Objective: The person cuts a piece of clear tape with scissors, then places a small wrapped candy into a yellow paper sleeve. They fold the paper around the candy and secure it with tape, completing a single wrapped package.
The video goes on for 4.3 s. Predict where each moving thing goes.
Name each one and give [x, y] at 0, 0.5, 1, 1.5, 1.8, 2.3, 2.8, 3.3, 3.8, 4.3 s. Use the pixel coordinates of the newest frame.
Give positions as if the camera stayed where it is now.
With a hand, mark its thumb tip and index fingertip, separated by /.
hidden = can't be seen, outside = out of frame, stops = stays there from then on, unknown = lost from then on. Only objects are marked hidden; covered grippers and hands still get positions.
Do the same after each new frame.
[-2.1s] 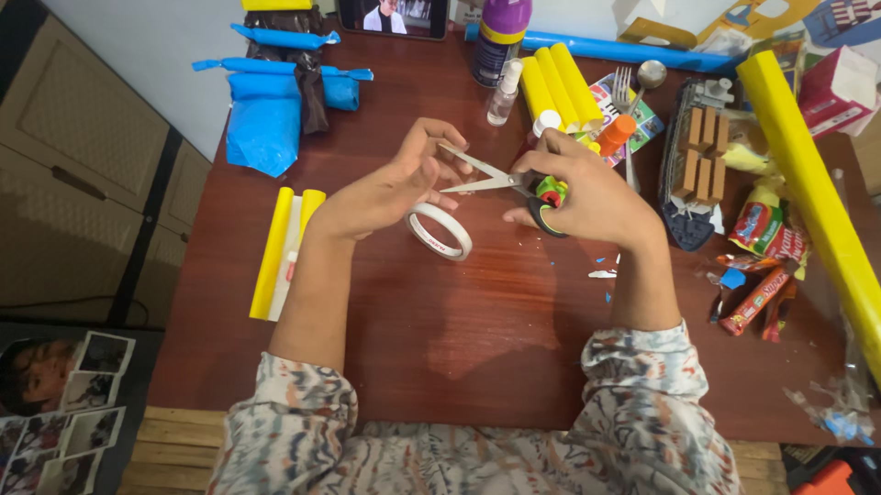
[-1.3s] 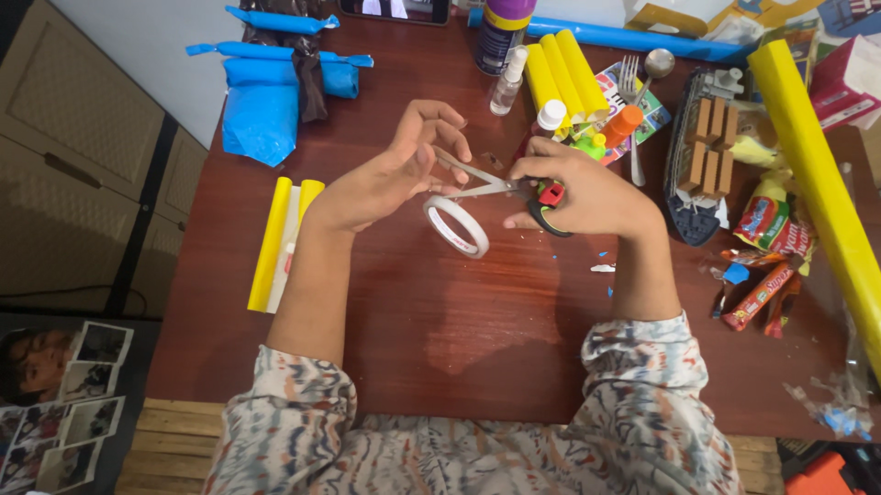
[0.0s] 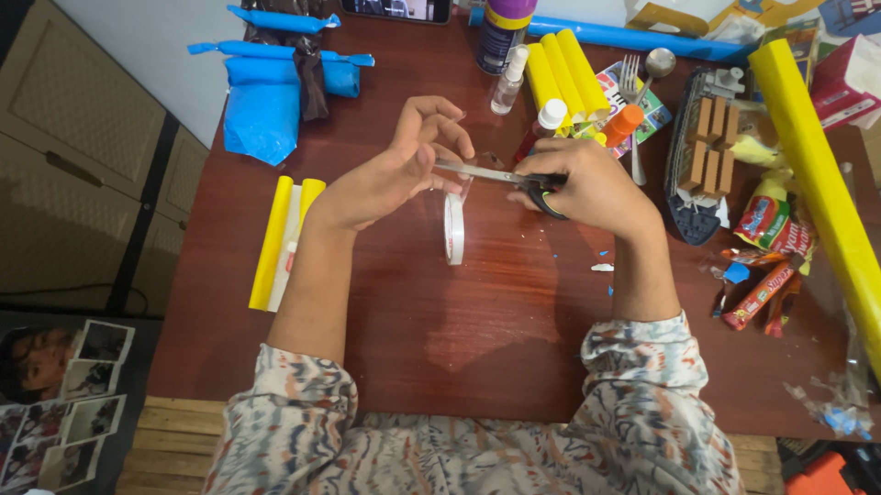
black and green handled scissors: [515, 177] [519, 178] [501, 188] [488, 195] [487, 199] [487, 195] [487, 187] [479, 204] [472, 204] [478, 186]
roll of clear tape: [454, 228] [450, 219] [442, 214] [440, 221] [440, 217] [434, 224] [432, 224] [433, 221] [431, 227] [430, 208]
small piece of clear tape: hidden hidden hidden hidden hidden [444, 122] [445, 116] [417, 92] [390, 66] [361, 40]
left hand: [426, 149]/[459, 113] [418, 152]/[452, 108] [394, 146]/[439, 99] [371, 145]/[426, 98] [368, 147]/[427, 96] [371, 147]/[426, 96] [370, 144]/[425, 91] [385, 142]/[428, 90] [382, 139]/[422, 83] [301, 84]/[319, 42]
right hand: [514, 203]/[515, 178] [518, 220]/[523, 176] [502, 225]/[503, 188] [493, 230]/[489, 194] [490, 232]/[492, 198] [493, 219]/[495, 195] [489, 224]/[496, 189] [481, 231]/[484, 203] [487, 222]/[486, 206] [482, 213]/[492, 192]

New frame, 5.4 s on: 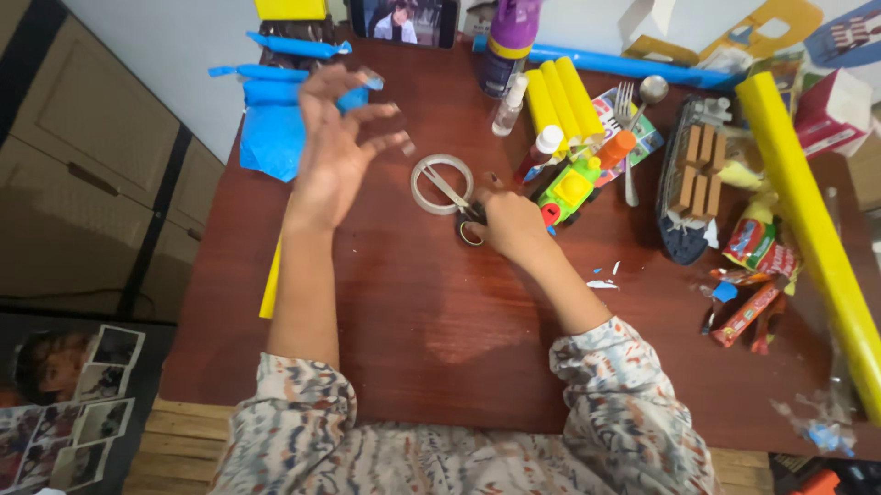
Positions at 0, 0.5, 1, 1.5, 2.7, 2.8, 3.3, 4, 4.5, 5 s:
black and green handled scissors: [461, 205] [423, 208] stops
roll of clear tape: [442, 184] [399, 183] stops
small piece of clear tape: [407, 147] [397, 113] [355, 85] [347, 74] [381, 97] [389, 103] [410, 115] [418, 128] [413, 131] [424, 130]
small piece of clear tape: [372, 80] [360, 32] [304, 11] outside [344, 19] [356, 25] [379, 34] [372, 33] [371, 33] [378, 34]
left hand: [331, 119]/[335, 69] [306, 69]/[327, 28] [258, 45]/[272, 11] [228, 46]/outside [287, 69]/[306, 14] [305, 72]/[322, 18] [340, 75]/[354, 26] [332, 73]/[344, 27] [327, 68]/[342, 22] [337, 70]/[351, 22]
right hand: [469, 229]/[478, 206] [498, 117]/[501, 111] [549, 20]/[554, 8] [498, 44]/outside [510, 32]/outside [508, 34]/[515, 22] [424, 113]/[423, 107] [427, 140]/[428, 124] [429, 145]/[422, 136] [431, 126]/[446, 124]

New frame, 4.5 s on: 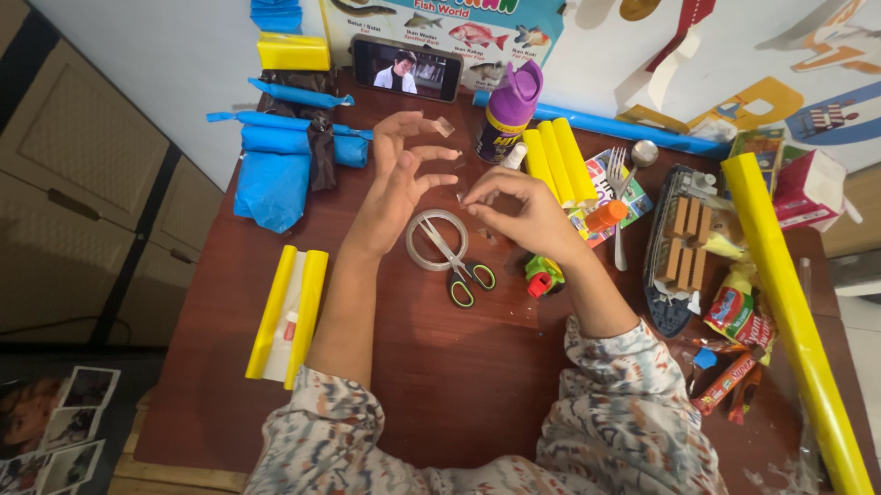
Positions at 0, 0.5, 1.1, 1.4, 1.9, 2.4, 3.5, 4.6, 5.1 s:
small piece of clear tape: [443, 127] [450, 128] [451, 134] [383, 105] [412, 118] [397, 120] [381, 113] [420, 119] [433, 123]
left hand: [408, 154]/[416, 113] [417, 157]/[424, 114] [439, 169]/[433, 124] [369, 146]/[357, 100] [387, 159]/[386, 115] [370, 157]/[370, 114] [350, 146]/[347, 104] [377, 155]/[387, 111] [398, 156]/[405, 115]
right hand: [474, 213]/[468, 206] [474, 196]/[486, 195] [476, 197]/[473, 195] [505, 174]/[502, 174] [544, 56]/[550, 50] [536, 64]/[541, 60] [539, 69]/[537, 64] [498, 120]/[498, 111] [452, 165]/[456, 158]

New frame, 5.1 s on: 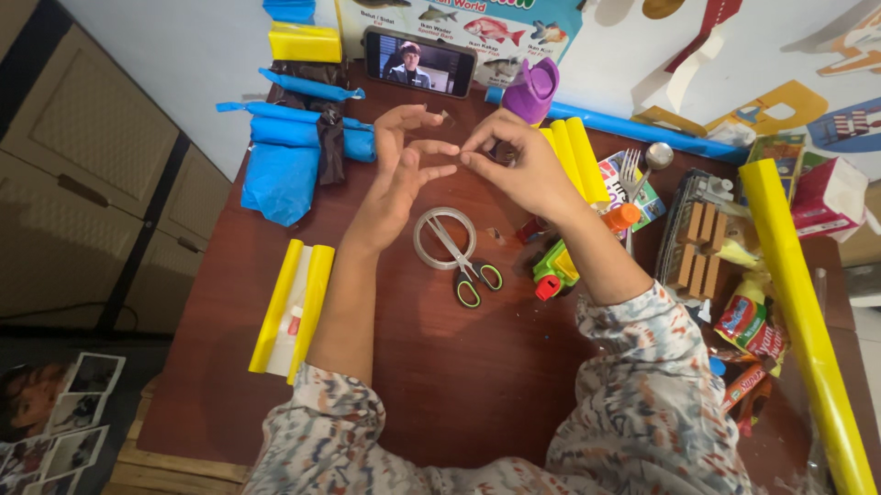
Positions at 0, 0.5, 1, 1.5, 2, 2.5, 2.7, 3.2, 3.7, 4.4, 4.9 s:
small piece of clear tape: [446, 118] [434, 103] hidden hidden hidden hidden hidden hidden hidden hidden hidden
left hand: [411, 151]/[418, 109] [427, 159]/[414, 102] [350, 124]/[349, 94] [368, 130]/[361, 96] [372, 132]/[364, 97] [369, 128]/[362, 93] [371, 130]/[368, 95] [408, 160]/[434, 118] [445, 173]/[459, 135] [439, 166]/[426, 104] [443, 167]/[428, 109]
right hand: [464, 161]/[468, 154] [465, 163]/[474, 166] [559, 102]/[555, 97] [575, 61]/[573, 62] [567, 63]/[564, 61] [562, 61]/[567, 60] [562, 58]/[581, 55] [488, 132]/[487, 123] [482, 159]/[487, 153] [582, 71]/[577, 70] [574, 65]/[569, 62]

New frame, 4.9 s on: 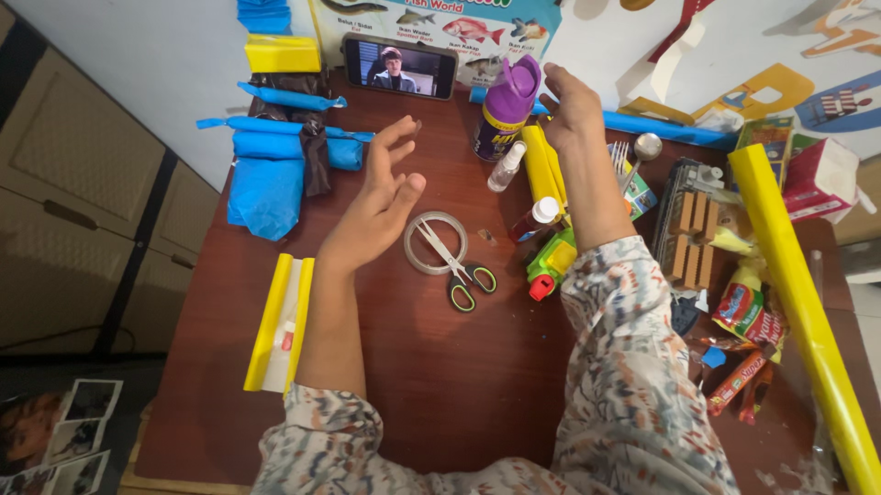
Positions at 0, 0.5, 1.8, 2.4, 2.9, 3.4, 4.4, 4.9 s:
left hand: [422, 179]/[405, 122] [420, 181]/[405, 124] [428, 181]/[450, 152] [442, 189]/[457, 158] [456, 202]/[462, 166] [463, 206]/[467, 165] [463, 209]/[465, 164] [467, 242]/[465, 185]
right hand: [552, 70]/[547, 66] [542, 71]/[543, 81] [468, 168]/[465, 154] [469, 167]/[474, 157] [478, 173]/[476, 166] [483, 177]/[482, 170] [484, 173]/[484, 169] [485, 196]/[488, 196]

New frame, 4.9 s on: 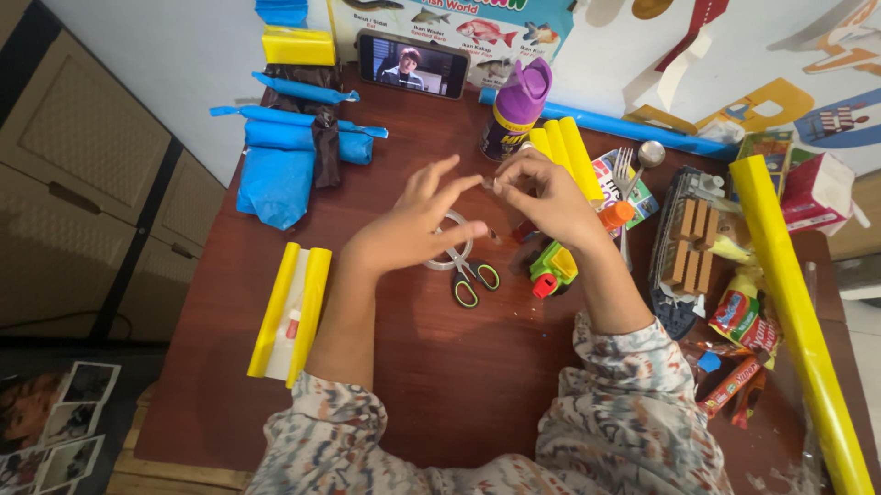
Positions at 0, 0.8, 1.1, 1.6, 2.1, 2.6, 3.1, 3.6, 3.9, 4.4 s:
left hand: [478, 237]/[477, 179] [464, 242]/[450, 193] [461, 240]/[446, 191] [461, 240]/[444, 192] [460, 241]/[443, 193] [461, 241]/[443, 194] [461, 239]/[443, 192] [461, 243]/[442, 196] [461, 243]/[445, 194] [466, 260]/[455, 207]
right hand: [497, 191]/[500, 190] [567, 88]/[570, 106] [575, 78]/[565, 94] [559, 87]/[564, 102] [556, 84]/[563, 100] [553, 84]/[565, 104] [554, 86]/[559, 108] [548, 89]/[559, 119] [549, 97]/[560, 116] [591, 171]/[598, 162]

